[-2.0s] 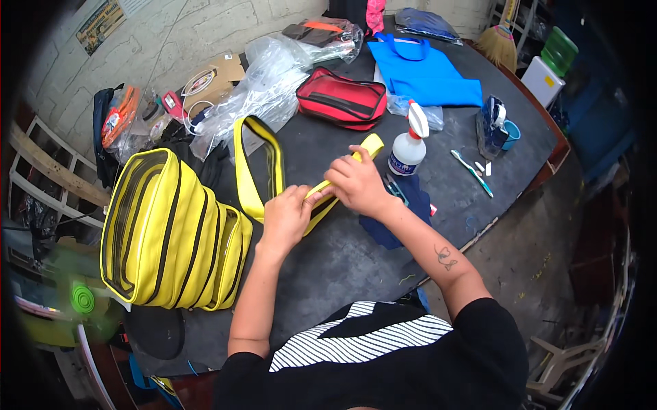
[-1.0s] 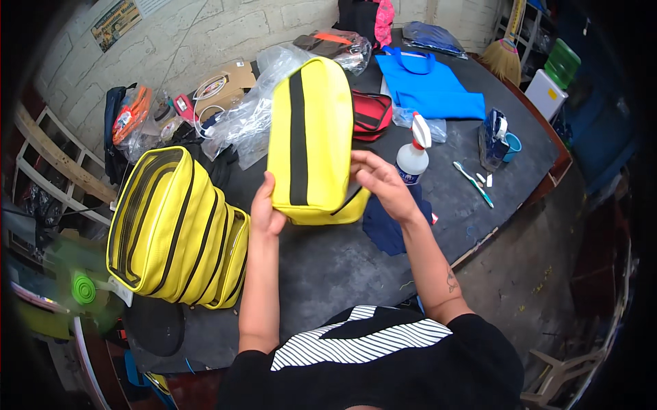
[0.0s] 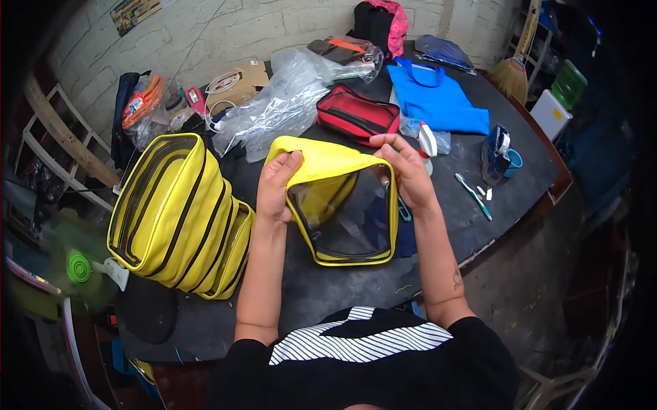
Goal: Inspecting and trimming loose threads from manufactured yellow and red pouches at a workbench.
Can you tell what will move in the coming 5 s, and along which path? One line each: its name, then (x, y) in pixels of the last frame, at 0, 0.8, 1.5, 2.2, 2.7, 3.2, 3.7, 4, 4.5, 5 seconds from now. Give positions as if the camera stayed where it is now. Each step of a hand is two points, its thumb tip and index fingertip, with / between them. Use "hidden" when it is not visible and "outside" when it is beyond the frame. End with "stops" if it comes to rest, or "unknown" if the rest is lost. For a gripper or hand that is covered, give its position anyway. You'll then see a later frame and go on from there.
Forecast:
yellow zip pouch with clear panel: (334, 195) (351, 185) (341, 186) (345, 170) (306, 176) (314, 189) (359, 192) (353, 207) (349, 184) (330, 191)
left hand: (295, 150)/(307, 153) (299, 173)/(315, 166) (287, 162)/(303, 155) (317, 162)/(321, 172) (348, 191)/(345, 188) (333, 220)/(328, 205) (329, 208)/(309, 180) (343, 194)/(335, 180) (336, 211)/(324, 208) (314, 198)/(302, 184)
right hand: (388, 143)/(374, 137) (394, 157)/(386, 158) (394, 165)/(373, 165) (385, 169)/(388, 158) (361, 204)/(364, 199) (350, 231)/(354, 227) (360, 159)/(371, 160) (353, 174)/(361, 169) (362, 125)/(369, 127) (322, 212)/(330, 206)

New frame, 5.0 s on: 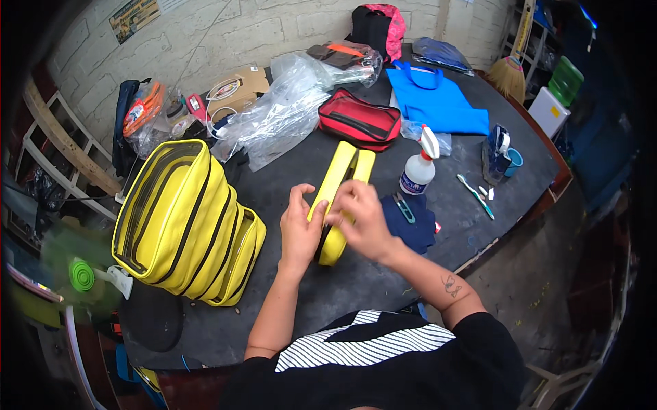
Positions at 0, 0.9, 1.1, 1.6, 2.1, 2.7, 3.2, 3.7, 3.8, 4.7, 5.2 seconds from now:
yellow zip pouch with clear panel: (339, 195) (323, 188) (308, 183) (323, 185) (331, 196) (330, 199) (337, 195) (279, 126) (227, 125) (146, 198) (144, 198)
left hand: (323, 202)/(311, 188) (382, 195)/(370, 169) (330, 232)/(324, 216) (298, 232)/(273, 208) (268, 226)/(264, 201) (310, 230)/(289, 191) (312, 222)/(277, 185) (219, 185)/(185, 169) (179, 202)/(140, 186) (97, 269)/(97, 250) (97, 295)/(87, 278)
right hand: (331, 215)/(340, 210) (398, 163)/(375, 160) (393, 157)/(370, 158) (378, 130)/(351, 133) (405, 164)/(376, 160) (386, 182)/(386, 175) (485, 192)/(462, 198) (386, 122)/(360, 111) (348, 102)/(320, 97) (196, 151)/(198, 125) (198, 181)/(197, 176)

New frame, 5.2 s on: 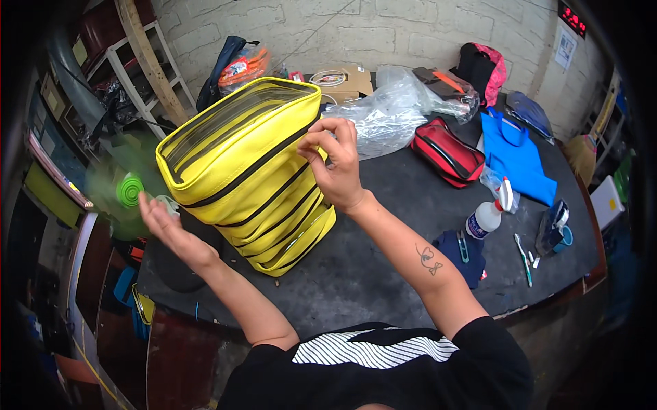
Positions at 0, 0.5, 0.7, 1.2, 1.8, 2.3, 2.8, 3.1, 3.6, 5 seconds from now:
red zip pouch with black trim: (448, 152) (448, 152) (448, 152) (441, 154) (379, 204) (379, 207) (438, 201) (428, 215) (432, 226) (422, 235)
teal thread snips: (462, 247) (462, 247) (462, 247) (463, 246) (463, 244) (459, 255) (475, 219) (461, 228) (462, 227) hidden
left hand: (152, 212)/(144, 193) (388, 237)/(389, 223) (406, 246)/(406, 226) (410, 250)/(408, 229) (420, 199)/(412, 187) (415, 186)/(408, 190) (433, 204)/(430, 205) (425, 211)/(415, 192) (426, 200)/(421, 186) (413, 179)/(415, 186)
right hand: (306, 149)/(309, 144) (548, 232)/(543, 230) (548, 232)/(551, 223) (445, 180)/(449, 174) (460, 261)/(466, 252) (459, 262)/(466, 261) (470, 220)/(463, 209) (438, 230)/(453, 209) (440, 227)/(452, 214) (430, 202)/(437, 184)

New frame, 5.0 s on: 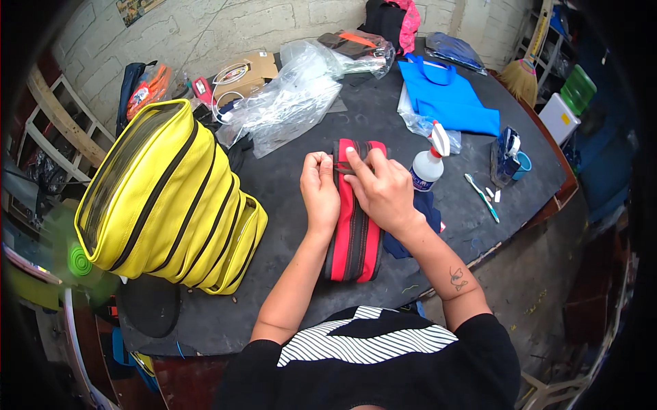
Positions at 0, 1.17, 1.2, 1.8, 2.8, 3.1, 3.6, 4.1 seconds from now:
red zip pouch with black trim: (354, 213) (348, 142) (348, 142) (343, 130) (350, 144) (348, 138) stops
teal thread snips: hidden (395, 168) (395, 168) (391, 169) (389, 181) (392, 186) (398, 182) (383, 155)
left hand: (326, 157)/(331, 163) (339, 171)/(321, 146) (340, 171)/(321, 146) (365, 160)/(366, 153) (342, 152)/(352, 152) (370, 145)/(364, 145) (369, 149)/(370, 145) (361, 142)/(362, 144)
right hand: (351, 176)/(351, 155) (371, 175)/(377, 160) (371, 175)/(376, 160) (376, 171)/(382, 153) (360, 191)/(368, 174) (363, 197)/(369, 182) (367, 193)/(375, 175) (385, 162)/(389, 148)

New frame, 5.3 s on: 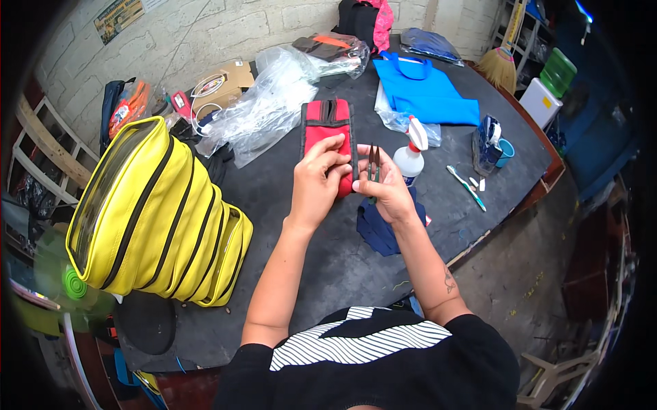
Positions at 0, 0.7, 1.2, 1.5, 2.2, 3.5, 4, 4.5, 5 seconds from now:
red zip pouch with black trim: (328, 143) (334, 148) (325, 153) (336, 154) (335, 156) (337, 148) stops
teal thread snips: (374, 166) (373, 172) (372, 182) (385, 152) (363, 130) (384, 165) (381, 171) (380, 160) (366, 150)
left hand: (345, 164)/(345, 154) (325, 141)/(323, 143) (358, 125)/(351, 121) (344, 123)/(341, 125) (345, 130)/(347, 126) (334, 162)/(345, 164) (348, 150)/(348, 146) (351, 150)/(350, 141) unknown
right hand: (354, 185)/(357, 149) (352, 189)/(358, 158) (351, 198)/(356, 166) (367, 158)/(376, 134) (368, 137)/(370, 131) (358, 177)/(363, 160) (353, 184)/(359, 170) (367, 164)/(377, 149) (373, 154)/(375, 147)

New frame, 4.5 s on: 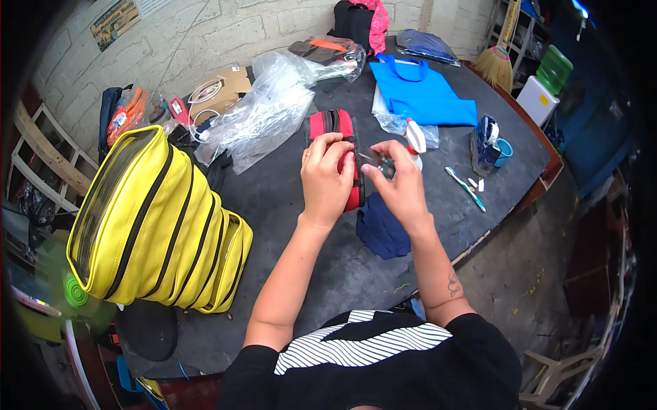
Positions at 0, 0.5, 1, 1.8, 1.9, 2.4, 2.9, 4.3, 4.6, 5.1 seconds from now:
red zip pouch with black trim: (336, 158) (334, 156) (332, 154) (340, 179) (345, 175) (358, 183) (355, 173) (352, 156) (354, 151) (357, 150)
teal thread snips: (378, 164) (364, 155) (364, 155) (378, 180) (382, 174) (381, 156) (387, 153) (391, 150) hidden hidden
right hand: (365, 169)/(374, 153) (371, 158)/(373, 152) (370, 159)/(372, 150) (356, 185)/(360, 168) (361, 179)/(366, 161) (364, 159)/(371, 143) (378, 149)/(390, 135) (367, 151)/(370, 141) (366, 146)/(369, 137) (369, 143)/(368, 135)

